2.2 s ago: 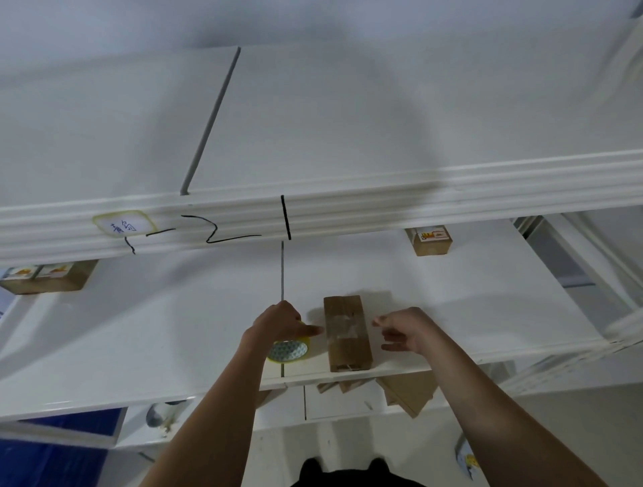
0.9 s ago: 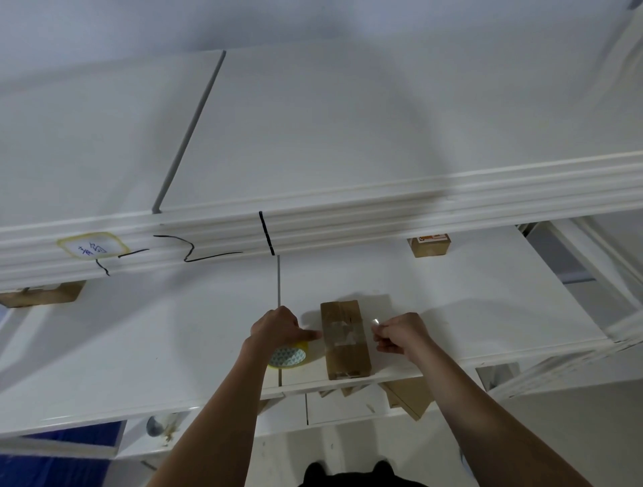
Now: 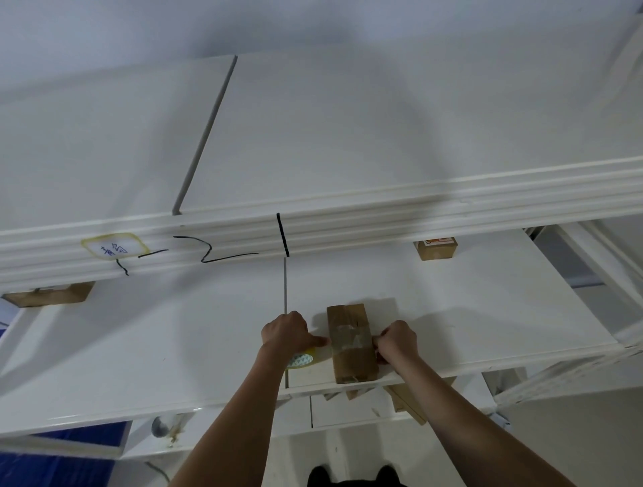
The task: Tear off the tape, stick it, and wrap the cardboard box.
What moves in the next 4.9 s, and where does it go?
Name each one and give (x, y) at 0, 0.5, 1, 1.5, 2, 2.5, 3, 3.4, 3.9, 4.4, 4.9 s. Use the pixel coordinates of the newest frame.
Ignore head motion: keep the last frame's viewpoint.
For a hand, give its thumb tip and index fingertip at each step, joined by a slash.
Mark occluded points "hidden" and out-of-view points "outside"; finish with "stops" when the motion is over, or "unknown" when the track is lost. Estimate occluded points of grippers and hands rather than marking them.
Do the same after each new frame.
yellow tape roll: (299, 354) (301, 354) (292, 352) (291, 346) (289, 342) (292, 345) (296, 344) (296, 340) (301, 341) (295, 340) (287, 333)
long brown cardboard box with label: (352, 343) (352, 343) (352, 343) (352, 343) (352, 343) (352, 343) (355, 339) (351, 332) (343, 336) (349, 336) (341, 327)
left hand: (325, 335)/(303, 333) (324, 336)/(302, 332) (314, 330)/(299, 338) (309, 323)/(295, 331) (306, 322)/(293, 324) (308, 322)/(296, 325) (316, 320)/(299, 324) (320, 315)/(300, 320) (320, 317)/(300, 324) (311, 316)/(297, 327) (311, 312)/(290, 318)
right hand: (372, 342)/(376, 345) (373, 323)/(380, 319) (338, 326)/(342, 326) (327, 336)/(350, 321) (322, 339)/(348, 318) (315, 331)/(359, 313) (325, 321)/(353, 315) (330, 314)/(349, 314) (332, 315)/(339, 325) (326, 325)/(347, 325) (327, 317)/(334, 319)

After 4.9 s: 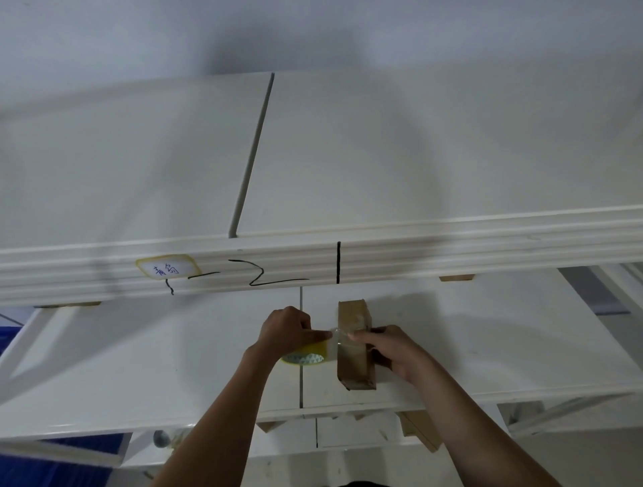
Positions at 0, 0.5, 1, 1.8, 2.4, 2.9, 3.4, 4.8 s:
yellow tape roll: (304, 350) (318, 351) (316, 350) (316, 347) (303, 350) (311, 344) stops
long brown cardboard box with label: (356, 345) (357, 341) (355, 343) (361, 343) (357, 342) (354, 335) (355, 344) (356, 331)
left hand: (330, 330)/(307, 335) (340, 330)/(318, 335) (342, 325)/(319, 329) (327, 329)/(305, 340) (323, 337)/(300, 341) (327, 332)/(309, 338) (324, 335)/(302, 342) (328, 332)/(304, 343)
right hand: (347, 337)/(353, 338) (353, 331)/(348, 333) (343, 340)/(344, 338) (346, 342)/(352, 334) (347, 343)/(349, 337) (340, 321)/(344, 321) (346, 347)/(352, 337) (358, 317)/(345, 322)

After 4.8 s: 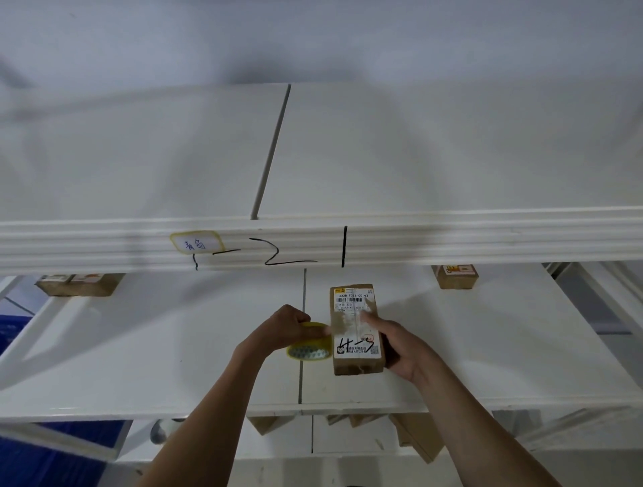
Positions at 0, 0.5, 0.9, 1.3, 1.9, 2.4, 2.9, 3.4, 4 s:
yellow tape roll: (310, 342) (308, 342) (312, 350) (316, 348) (310, 355) (314, 347) (323, 350) (297, 346) (311, 333)
long brown cardboard box with label: (357, 329) (356, 331) (359, 343) (365, 344) (361, 341) (355, 336) (360, 340) (358, 345) (355, 329)
right hand: (359, 314)/(347, 320) (344, 314)/(348, 325) (345, 334)/(356, 336) (350, 336)/(366, 341) (358, 333)/(358, 337) (359, 326)/(346, 331) (352, 339)/(354, 338) (352, 345)/(356, 342) (350, 316)/(351, 319)

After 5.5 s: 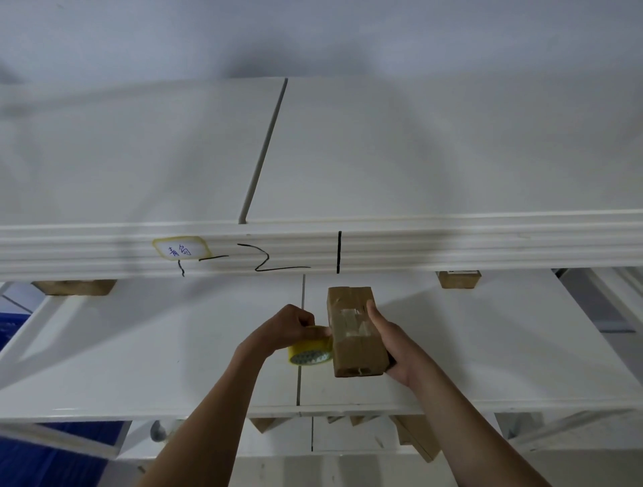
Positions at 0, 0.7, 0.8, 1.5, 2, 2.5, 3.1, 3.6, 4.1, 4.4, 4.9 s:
yellow tape roll: (310, 346) (321, 340) (321, 342) (312, 350) (314, 338) (325, 340) (304, 346) (317, 334) (317, 346) (307, 352) (315, 342)
left hand: (332, 330)/(310, 339) (332, 331)/(320, 336) (331, 330)/(321, 336) (334, 334)/(310, 339) (335, 323)/(314, 331) (336, 327)/(317, 338) (331, 336)/(305, 340) (339, 326)/(317, 327) (329, 336)/(315, 341) (328, 338)/(304, 343) (335, 328)/(306, 338)
right hand: (367, 302)/(347, 319) (351, 334)/(366, 326) (353, 334)/(368, 328) (358, 332)/(360, 321) (355, 321)/(349, 324) (355, 335)/(358, 330) (357, 336)/(358, 330) (351, 324)/(357, 314) (360, 342)/(368, 330) (360, 341)/(367, 327) (359, 329)/(356, 320)

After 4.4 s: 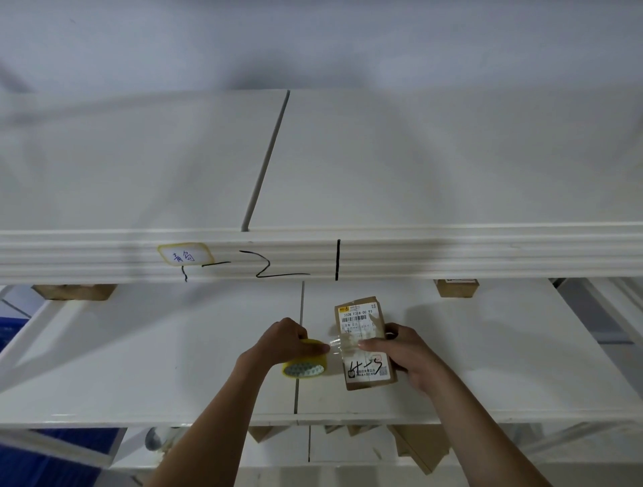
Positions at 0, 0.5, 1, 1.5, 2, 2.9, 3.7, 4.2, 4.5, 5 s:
yellow tape roll: (305, 359) (314, 349) (312, 347) (321, 353) (303, 350) (324, 356) (303, 361) (311, 351) (309, 358) (289, 365)
long brown cardboard box with label: (365, 343) (360, 335) (357, 341) (367, 351) (357, 342) (362, 354) (368, 350) (368, 345) (370, 359) (365, 360)
left hand: (326, 345)/(302, 350) (333, 336)/(304, 345) (340, 336)/(313, 340) (330, 341)/(323, 348) (333, 337)/(304, 345) (342, 346)/(326, 348) (333, 344)/(303, 350) (341, 335)/(313, 340) (325, 344)/(307, 352) (320, 354)/(299, 351)
right hand: (358, 349)/(365, 335) (357, 336)/(354, 328) (352, 328)/(354, 333) (353, 345)/(373, 333) (351, 338)/(363, 318) (348, 352)/(359, 348) (366, 351)/(367, 344) (359, 330)/(358, 334) (358, 350)/(360, 354) (352, 354)/(362, 358)

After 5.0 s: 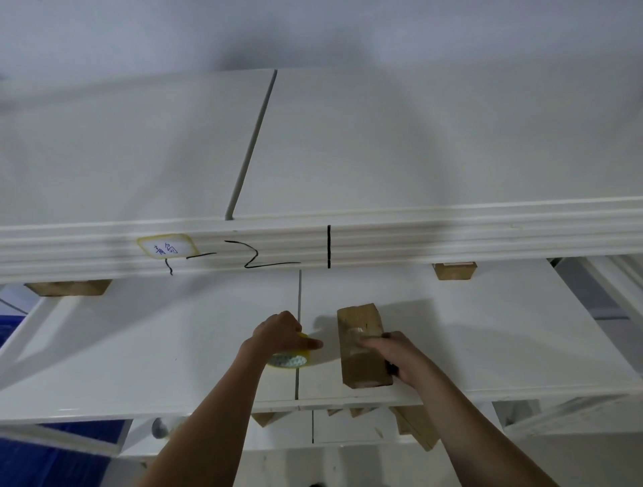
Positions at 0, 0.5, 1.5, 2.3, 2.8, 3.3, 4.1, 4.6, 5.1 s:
small pink box cutter: hidden (423, 364) (380, 311) (329, 341) (326, 340) (328, 347) (338, 342) (393, 325) (405, 354)
left hand: (318, 341)/(298, 338) (320, 341)/(298, 340) (319, 337)/(299, 339) (312, 332)/(295, 342) (312, 333)/(293, 343) (312, 333)/(295, 342) (309, 340)/(308, 343) (291, 325)/(294, 329) (290, 325)/(289, 331)
right hand: (350, 340)/(360, 343) (351, 343)/(372, 345) (376, 312)/(380, 314) (321, 341)/(326, 337) (320, 339)/(324, 337) (322, 346)/(325, 344) (339, 337)/(339, 336) (386, 326)/(390, 322) (402, 350)/(407, 358)

